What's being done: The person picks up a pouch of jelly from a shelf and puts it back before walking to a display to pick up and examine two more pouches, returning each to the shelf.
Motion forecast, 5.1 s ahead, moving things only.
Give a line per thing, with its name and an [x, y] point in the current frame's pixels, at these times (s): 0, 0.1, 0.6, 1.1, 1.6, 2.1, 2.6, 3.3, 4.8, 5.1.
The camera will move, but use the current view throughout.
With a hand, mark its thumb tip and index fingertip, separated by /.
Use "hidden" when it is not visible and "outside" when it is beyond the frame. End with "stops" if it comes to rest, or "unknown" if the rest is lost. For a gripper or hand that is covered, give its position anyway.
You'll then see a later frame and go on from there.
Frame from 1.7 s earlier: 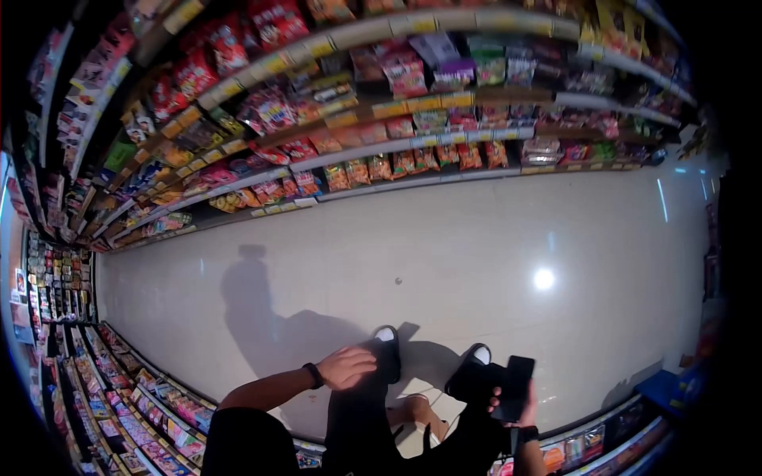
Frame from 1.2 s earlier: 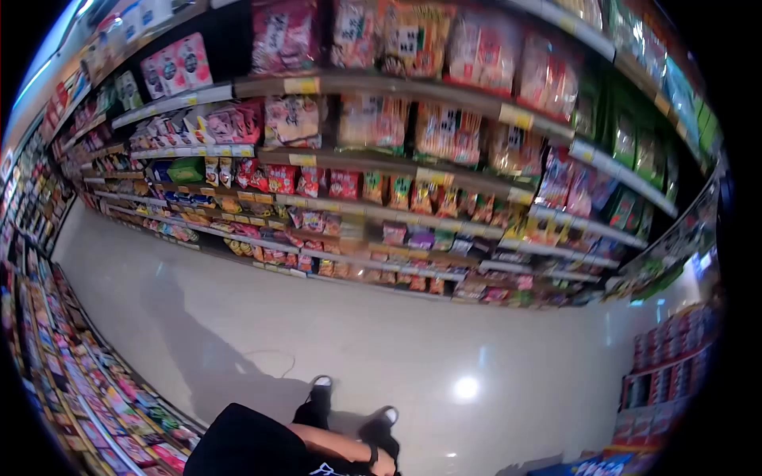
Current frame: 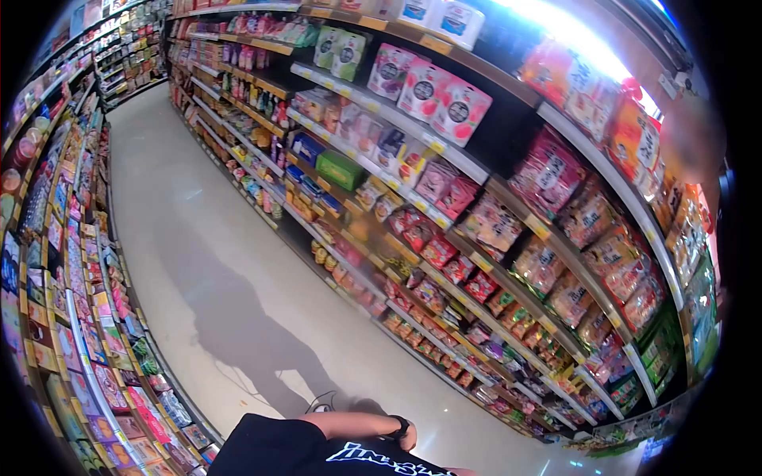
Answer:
left hand: [397, 452]/[395, 453] [393, 439]/[393, 440] [371, 343]/[373, 340] [338, 290]/[338, 289] [323, 228]/[325, 232] [347, 294]/[345, 298] [393, 341]/[391, 341] [508, 414]/[504, 413] outside outside
right hand: [429, 449]/[422, 447] [423, 437]/[417, 436] [380, 353]/[378, 360] [363, 302]/[354, 309] [311, 244]/[312, 252] [326, 308]/[321, 318] [379, 366]/[379, 373] [492, 420]/[485, 427] outside outside

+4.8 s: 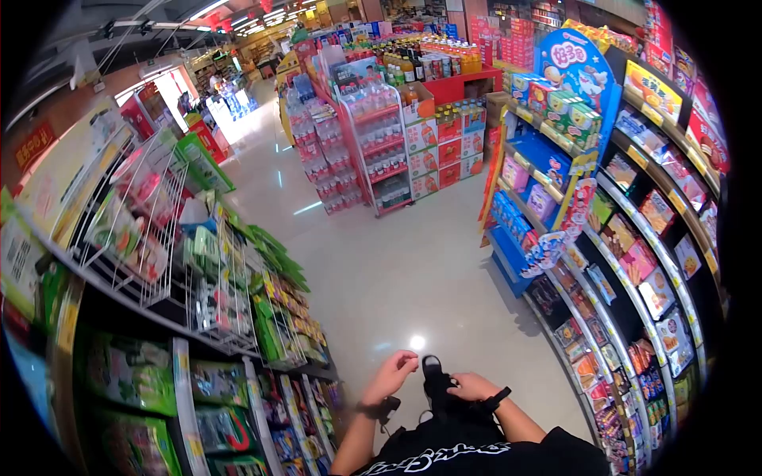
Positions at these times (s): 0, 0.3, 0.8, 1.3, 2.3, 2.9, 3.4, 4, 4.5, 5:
purple jelly pouch: hidden hidden hidden hidden [314, 103] [314, 103] [314, 103] [315, 101] [315, 104] [296, 111]
left hand: [416, 362]/[417, 358] [386, 315]/[385, 315] [342, 236]/[346, 236] [321, 162]/[324, 165] [257, 159]/[259, 162] [264, 125]/[266, 128] [282, 121]/[285, 122] [308, 101]/[310, 102] [311, 108]/[317, 108] [287, 108]/[291, 107]
right hand: [449, 392]/[452, 380] [415, 327]/[420, 319] [336, 230]/[339, 231] [333, 173]/[337, 172] [267, 141]/[267, 142] [268, 122]/[274, 122] [294, 108]/[299, 107] [303, 104]/[309, 101] [299, 99]/[304, 99] [282, 108]/[284, 111]

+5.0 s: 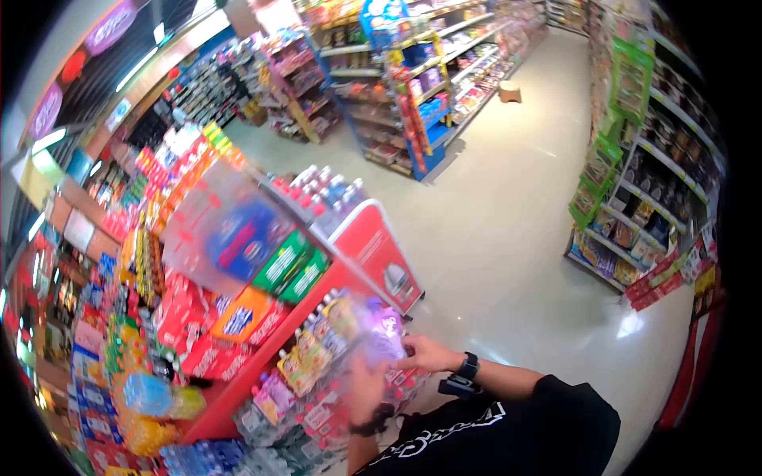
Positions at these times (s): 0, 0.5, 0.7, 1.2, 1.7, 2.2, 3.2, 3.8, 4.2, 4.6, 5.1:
purple jelly pouch: [383, 332] [498, 256] [490, 226] [468, 147] [502, 90] [499, 66] [518, 39] [523, 28] [537, 29] [545, 24] [548, 23]
left hand: [383, 361]/[372, 355] [504, 267]/[490, 258] [499, 235]/[491, 233] [476, 150]/[469, 151] [505, 87]/[500, 86] [500, 63]/[498, 65] [517, 36]/[515, 37] [521, 26]/[521, 29] [534, 26]/[534, 29] [544, 20]/[543, 22] [547, 21]/[546, 23]
right hand: [395, 366]/[400, 358] [502, 275]/[499, 271] [499, 237]/[498, 236] [477, 143]/[477, 146] [505, 91]/[504, 93] [499, 60]/[498, 61] [518, 33]/[518, 35] [522, 22]/[522, 25] [536, 24]/[536, 25] [544, 21]/[544, 23] [548, 18]/[548, 20]

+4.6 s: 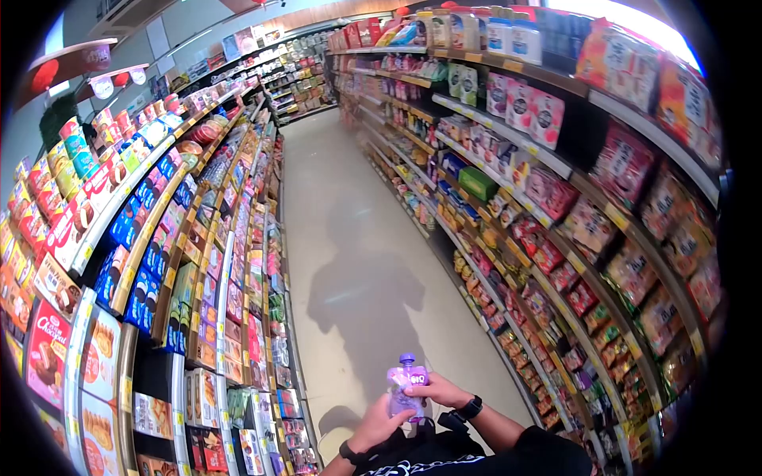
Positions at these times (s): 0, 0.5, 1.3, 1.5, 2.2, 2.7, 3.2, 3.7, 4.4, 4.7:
purple jelly pouch: [407, 388] [358, 266] [350, 157] [344, 152] [347, 117] [370, 94] [383, 82] stops
left hand: [415, 412]/[401, 401] [364, 285]/[357, 287] [352, 164]/[348, 168] [346, 156]/[342, 159] [345, 120]/[343, 122] [369, 100]/[370, 98] [382, 87]/[382, 85] [383, 85]/[381, 80] [384, 89]/[387, 86] [384, 89]/[387, 85]
right hand: [407, 392]/[401, 388] [356, 261]/[356, 267] [351, 157]/[351, 165] [345, 153]/[351, 163] [349, 118]/[350, 124] [369, 96]/[371, 96] [383, 85]/[385, 84] [388, 88]/[390, 87] stops

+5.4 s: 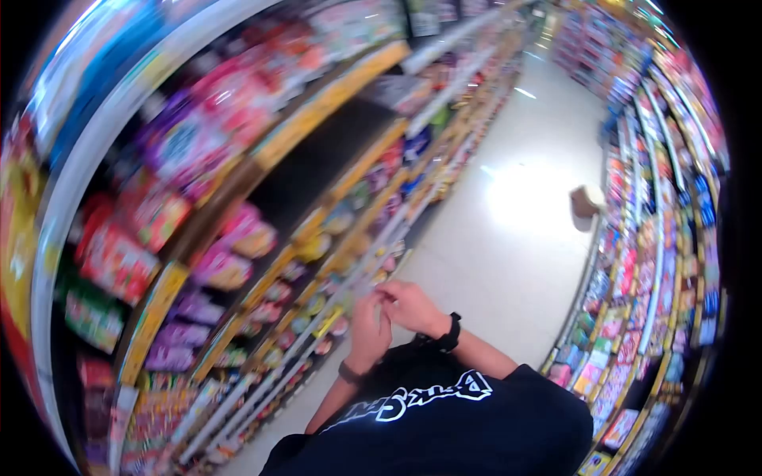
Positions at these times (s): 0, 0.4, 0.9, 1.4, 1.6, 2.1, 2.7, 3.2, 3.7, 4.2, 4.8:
left hand: [391, 311]/[380, 295] [489, 276]/[490, 266] [554, 188]/[551, 185] [577, 141]/[574, 140] [584, 115]/[579, 111] [579, 80]/[577, 79] [589, 60]/[591, 59] [588, 50]/[588, 50] [583, 41]/[584, 41] [584, 36]/[585, 36] [579, 28]/[579, 28]
right hand: [383, 304]/[379, 291] [483, 271]/[476, 258] [548, 183]/[541, 174] [573, 137]/[567, 131] [578, 112]/[573, 105] [577, 74]/[572, 69] [588, 60]/[586, 58] [588, 49]/[585, 47] [583, 39]/[580, 38] [584, 36]/[582, 35] [578, 27]/[576, 27]

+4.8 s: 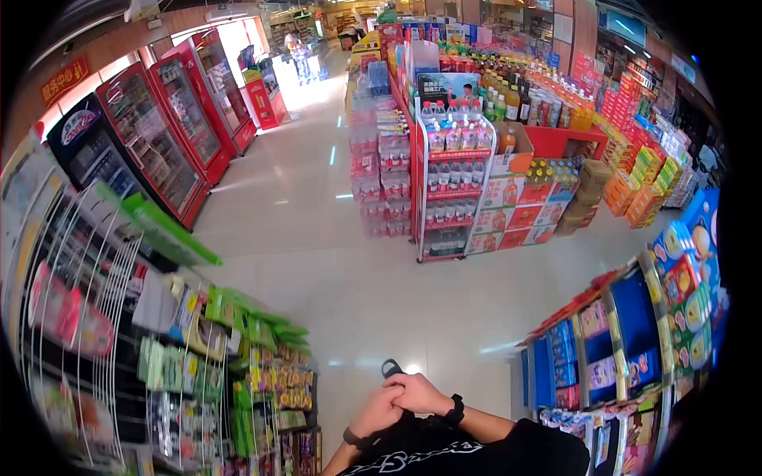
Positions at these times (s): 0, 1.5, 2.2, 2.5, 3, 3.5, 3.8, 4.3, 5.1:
purple jelly pouch: hidden [384, 106] [384, 106] [384, 106] [384, 105] [387, 111] [379, 107] [355, 136] [361, 203]
left hand: [400, 402]/[402, 398] [288, 149]/[290, 146] [315, 114]/[318, 112] [331, 110]/[335, 107] [364, 103]/[370, 101] [369, 100]/[375, 99] [366, 99]/[368, 99] [344, 130]/[346, 134] [354, 182]/[356, 188]
right hand: [393, 395]/[385, 383] [283, 148]/[282, 150] [312, 112]/[314, 113] [331, 104]/[336, 104] [372, 99]/[377, 101] [378, 111]/[378, 112] [367, 103]/[368, 103] [339, 125]/[342, 125] [346, 181]/[344, 185]

